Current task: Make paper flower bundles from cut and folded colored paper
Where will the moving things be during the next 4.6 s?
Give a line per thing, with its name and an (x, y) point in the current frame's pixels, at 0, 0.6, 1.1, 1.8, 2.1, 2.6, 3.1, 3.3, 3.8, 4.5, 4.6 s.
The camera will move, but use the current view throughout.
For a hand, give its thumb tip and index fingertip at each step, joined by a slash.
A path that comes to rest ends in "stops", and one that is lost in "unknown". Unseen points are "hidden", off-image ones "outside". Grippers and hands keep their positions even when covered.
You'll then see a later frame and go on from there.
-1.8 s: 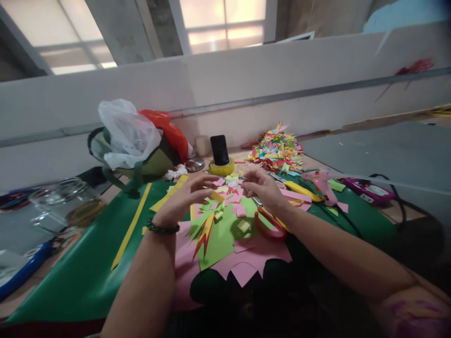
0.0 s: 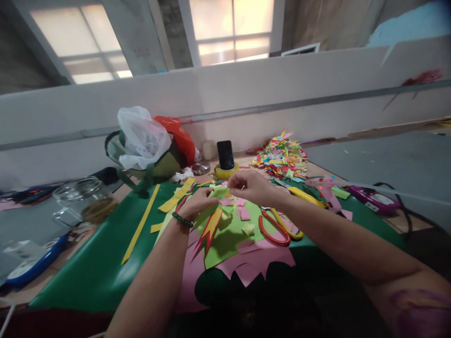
green paper flower bow with red and yellow tails: (215, 208) (218, 204) (219, 204) (220, 200) stops
left hand: (220, 203)/(219, 200) (225, 201)/(221, 202) (227, 201)/(220, 203) (226, 196)/(226, 196) (227, 196)/(226, 196) (227, 197)/(226, 197) (226, 198)/(226, 199) (227, 197)/(226, 198) (227, 198)/(231, 193) stops
right hand: (232, 194)/(231, 193) (234, 192)/(232, 192) (232, 192)/(231, 194) (235, 183)/(233, 179) (233, 182)/(234, 184) (233, 183)/(231, 184) (233, 187)/(229, 183) (233, 185)/(229, 176) (227, 193)/(226, 182) stops

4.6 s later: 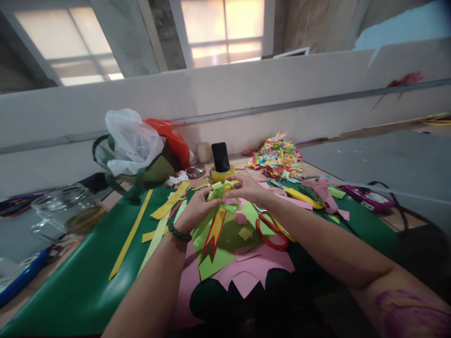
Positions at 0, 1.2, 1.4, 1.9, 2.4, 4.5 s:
green paper flower bow with red and yellow tails: (218, 206) (220, 203) (218, 203) (218, 197) (223, 198) (202, 208)
left hand: (223, 202)/(227, 196) (226, 201)/(228, 193) (223, 199)/(225, 192) (217, 193)/(217, 186) (226, 197)/(224, 190) (202, 199)/(201, 188)
right hand: (224, 195)/(223, 182) (225, 199)/(222, 184) (224, 193)/(222, 180) (232, 170)/(235, 167) (225, 193)/(223, 177) (282, 134)/(285, 142)

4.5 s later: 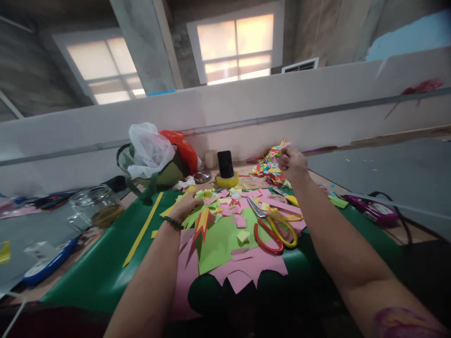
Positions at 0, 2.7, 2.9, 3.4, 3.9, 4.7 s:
green paper flower bow with red and yellow tails: (205, 209) (215, 218) (215, 218) (217, 220) (219, 220) (224, 207)
left hand: (205, 202)/(205, 192) (169, 271)/(174, 265) (209, 216)/(202, 210) (212, 217)/(209, 215) (220, 218)/(219, 203) (226, 206)/(224, 201)
right hand: (281, 144)/(283, 152) (412, 304)/(407, 309) (297, 264)/(290, 261) (224, 201)/(223, 193) (230, 206)/(222, 195) (224, 199)/(223, 184)

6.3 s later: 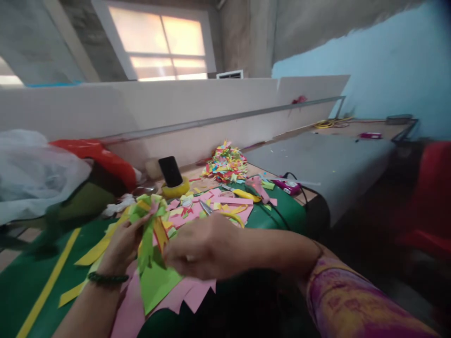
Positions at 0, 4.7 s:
green paper flower bow with red and yellow tails: (150, 225) (159, 223)
left hand: (154, 216)/(153, 213) (162, 216)/(152, 224)
right hand: (172, 254)/(174, 254) (264, 181)/(267, 189)

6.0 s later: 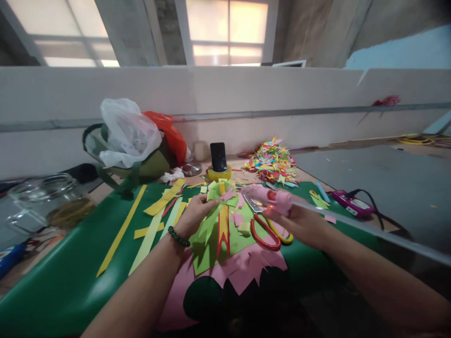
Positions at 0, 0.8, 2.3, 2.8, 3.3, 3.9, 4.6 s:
green paper flower bow with red and yellow tails: (220, 208) (221, 206) (221, 207) (214, 200) (218, 202) (220, 206) (216, 201)
pink hot glue gun: hidden (250, 197) (295, 186) (320, 184) (315, 189) stops
looped yellow paper strip: hidden hidden hidden hidden hidden (289, 202) (242, 181)
left hand: (225, 202)/(216, 208) (226, 204)/(216, 210) (223, 203)/(213, 206) (219, 198)/(204, 200) (222, 201)/(210, 201) (223, 205)/(213, 204) (220, 203)/(219, 199)

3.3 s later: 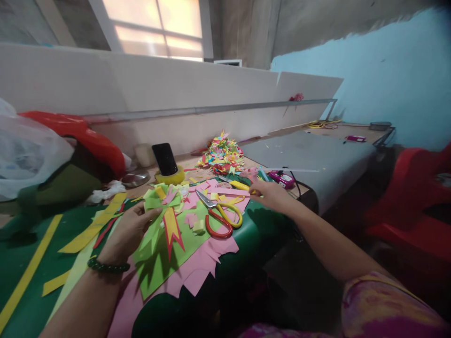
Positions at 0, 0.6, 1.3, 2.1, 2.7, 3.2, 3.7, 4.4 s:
looped yellow paper strip: hidden (238, 192) (188, 183) (167, 186) (166, 186) (186, 169) (170, 199) (169, 200)
left hand: (168, 210)/(154, 214) (169, 214)/(158, 216) (160, 215)/(162, 209) (170, 210)/(168, 213) (175, 208)/(173, 217) (174, 212)/(170, 218) (174, 213)/(171, 216) (172, 212)/(171, 214)
right hand: (250, 194)/(251, 195) (243, 189)/(244, 192) (189, 168)/(191, 171) (163, 192)/(164, 194) (166, 197)/(172, 199) (180, 177)/(187, 179) (166, 204)/(175, 207) (169, 202)/(172, 204)

